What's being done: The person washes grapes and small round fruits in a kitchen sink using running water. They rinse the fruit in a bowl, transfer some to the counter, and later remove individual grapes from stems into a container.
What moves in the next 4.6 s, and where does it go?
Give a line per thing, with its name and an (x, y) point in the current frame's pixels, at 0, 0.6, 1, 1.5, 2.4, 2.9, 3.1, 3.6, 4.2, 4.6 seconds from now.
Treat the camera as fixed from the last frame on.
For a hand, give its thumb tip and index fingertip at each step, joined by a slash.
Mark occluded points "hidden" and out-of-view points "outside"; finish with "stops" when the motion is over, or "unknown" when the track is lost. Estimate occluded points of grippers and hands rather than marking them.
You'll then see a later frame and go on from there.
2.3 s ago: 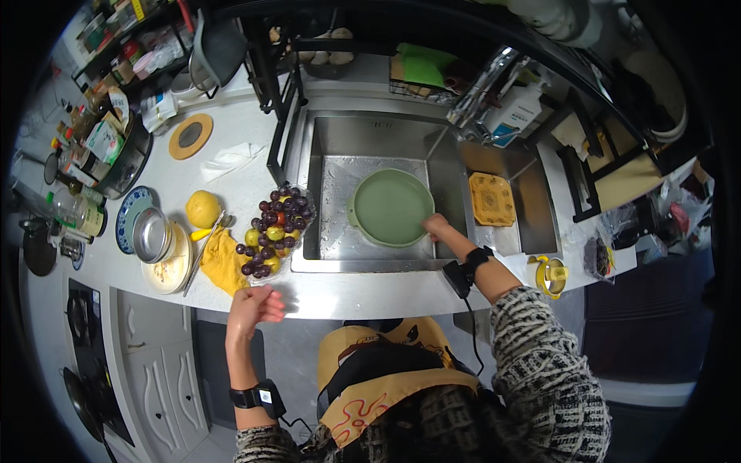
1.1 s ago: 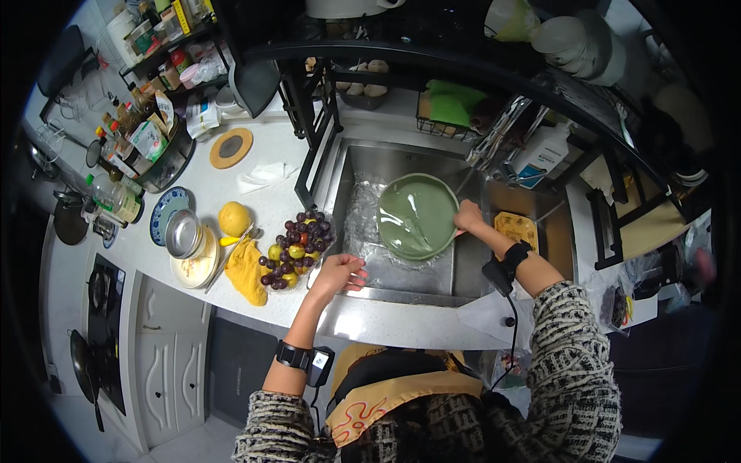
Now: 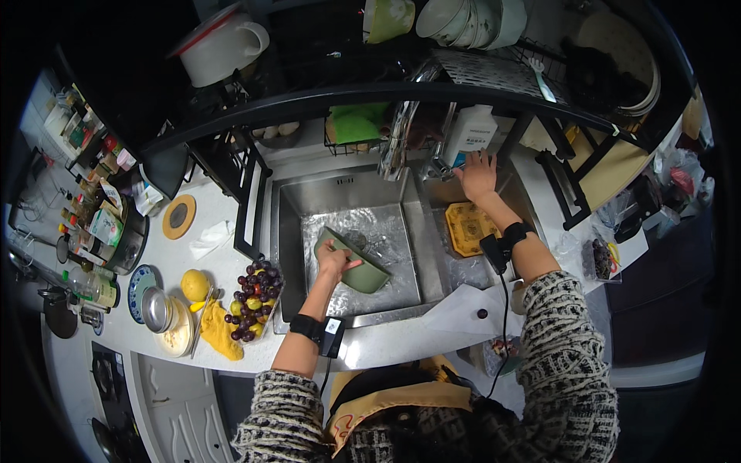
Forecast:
green plastic basin: (352, 260) (363, 237) (378, 234) (369, 234) (369, 269) (365, 256) stops
clear tray of grapes and yellow fruits: (254, 300) (254, 300) (254, 300) (254, 300) (254, 300) (268, 293) (270, 296) (387, 313) (442, 319) (442, 319)
chrome faucet handle: (447, 170) (444, 163) (430, 172) stops
single dark grape: (482, 314) (482, 314) (482, 314) (482, 314) (482, 314) (482, 314) (482, 314) (482, 314) (485, 310) (525, 340)
left hand: (349, 250)/(339, 241) (334, 264)/(333, 264) (341, 266)/(343, 267) (340, 272)/(335, 273) (328, 288)/(322, 284) (246, 333)/(249, 336) (245, 329)/(246, 331) (328, 329)/(326, 324) (410, 317)/(407, 309) (512, 337)/(512, 333)
right hand: (458, 170)/(471, 156) (446, 155)/(453, 145) (427, 170)/(437, 153) (432, 170)/(439, 153) (376, 263)/(374, 258) (292, 253)/(294, 255) (300, 265)/(300, 267) (430, 307)/(427, 306) (479, 311)/(478, 302) (519, 345)/(525, 332)

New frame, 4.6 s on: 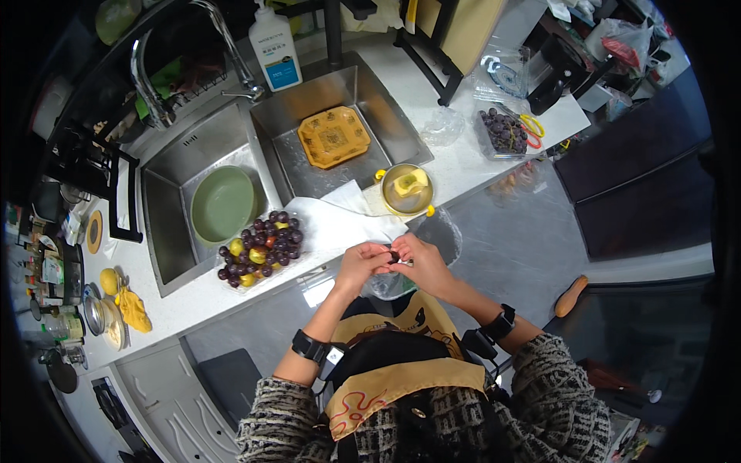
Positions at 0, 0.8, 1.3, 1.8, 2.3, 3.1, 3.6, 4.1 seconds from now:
single dark grape: (394, 256) (417, 246) (410, 252) stops
left hand: (385, 253)/(388, 248) (415, 254)/(409, 246) (406, 258)/(399, 256) (403, 259)/(397, 257) (406, 263)/(400, 254) stops
right hand: (394, 262)/(398, 244) (425, 244)/(424, 242) (416, 249)/(414, 246) (414, 252)/(414, 249) (411, 259)/(411, 257) (414, 247)/(412, 245) (414, 255)/(413, 250) (410, 252)/(407, 253)

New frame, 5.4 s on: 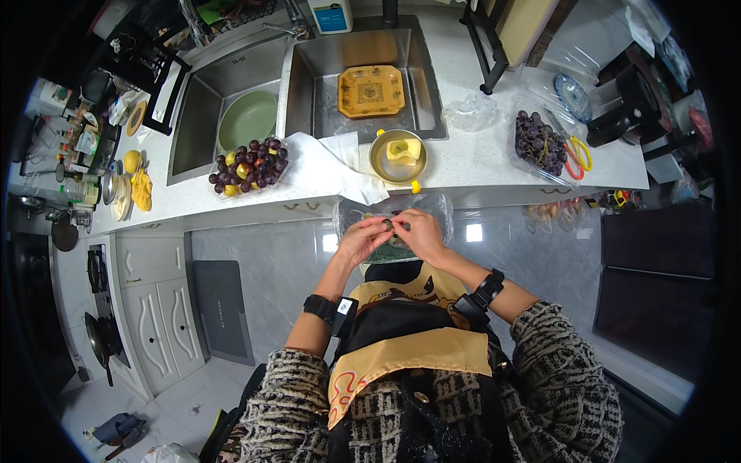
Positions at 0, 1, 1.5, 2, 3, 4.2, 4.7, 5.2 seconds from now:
single dark grape: (387, 223) (388, 222) (384, 221) (386, 225) (390, 224) (398, 170) stops
single dark grape: hidden hidden hidden hidden hidden hidden (264, 168) (378, 220)
left hand: (381, 225)/(385, 220) (382, 224)/(381, 220) (383, 223)/(380, 223) (384, 228)/(381, 224) (387, 230)/(386, 221) (284, 169)/(282, 159) (263, 168)/(263, 161) (372, 223)/(376, 214)
right hand: (397, 224)/(396, 219) (398, 221)/(401, 216) (395, 227)/(397, 223) (397, 226)/(399, 222) (402, 217)/(400, 216) (402, 222)/(396, 226) (383, 222)/(380, 226) (387, 216)/(386, 217)

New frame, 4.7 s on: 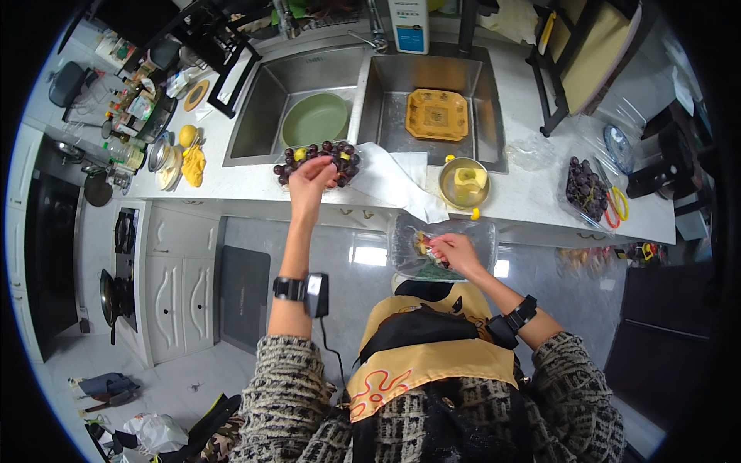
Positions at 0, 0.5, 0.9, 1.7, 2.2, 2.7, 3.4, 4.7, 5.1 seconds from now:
single dark grape: (335, 169) (432, 239) (437, 239) (439, 241) (437, 243) (440, 246) (433, 242) (442, 243) (443, 242)
left hand: (335, 169)/(335, 162) (427, 241)/(431, 233) (429, 236)/(433, 238) (435, 240)/(438, 239) (431, 240)/(431, 242) (437, 244)/(436, 245) (429, 245)/(431, 238) (436, 246)/(440, 239) (439, 244)/(438, 237)
right hand: (435, 241)/(431, 245) (441, 236)/(440, 238) (445, 243)/(446, 242) stops

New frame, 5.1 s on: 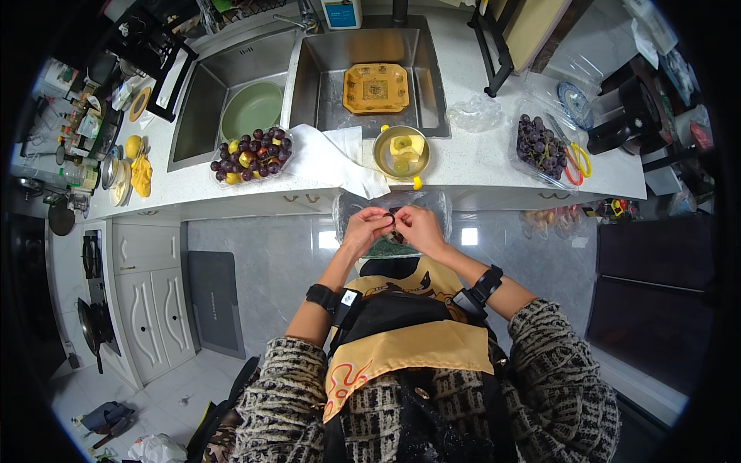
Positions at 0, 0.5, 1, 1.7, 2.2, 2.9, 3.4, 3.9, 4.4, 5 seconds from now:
single dark grape: (391, 216) (391, 216) (394, 219) (398, 215) (401, 179) hidden hidden hidden hidden hidden
single dark grape: hidden hidden hidden hidden hidden hidden (276, 159) (381, 218) (389, 214) (388, 218)
left hand: (387, 219)/(386, 213) (393, 219)/(390, 213) (390, 220)/(391, 216) (389, 220)/(391, 213) (397, 189)/(398, 176) (279, 167)/(273, 161) (280, 164)/(276, 156) (374, 218)/(375, 215) (385, 215)/(386, 211) (382, 221)/(385, 218)

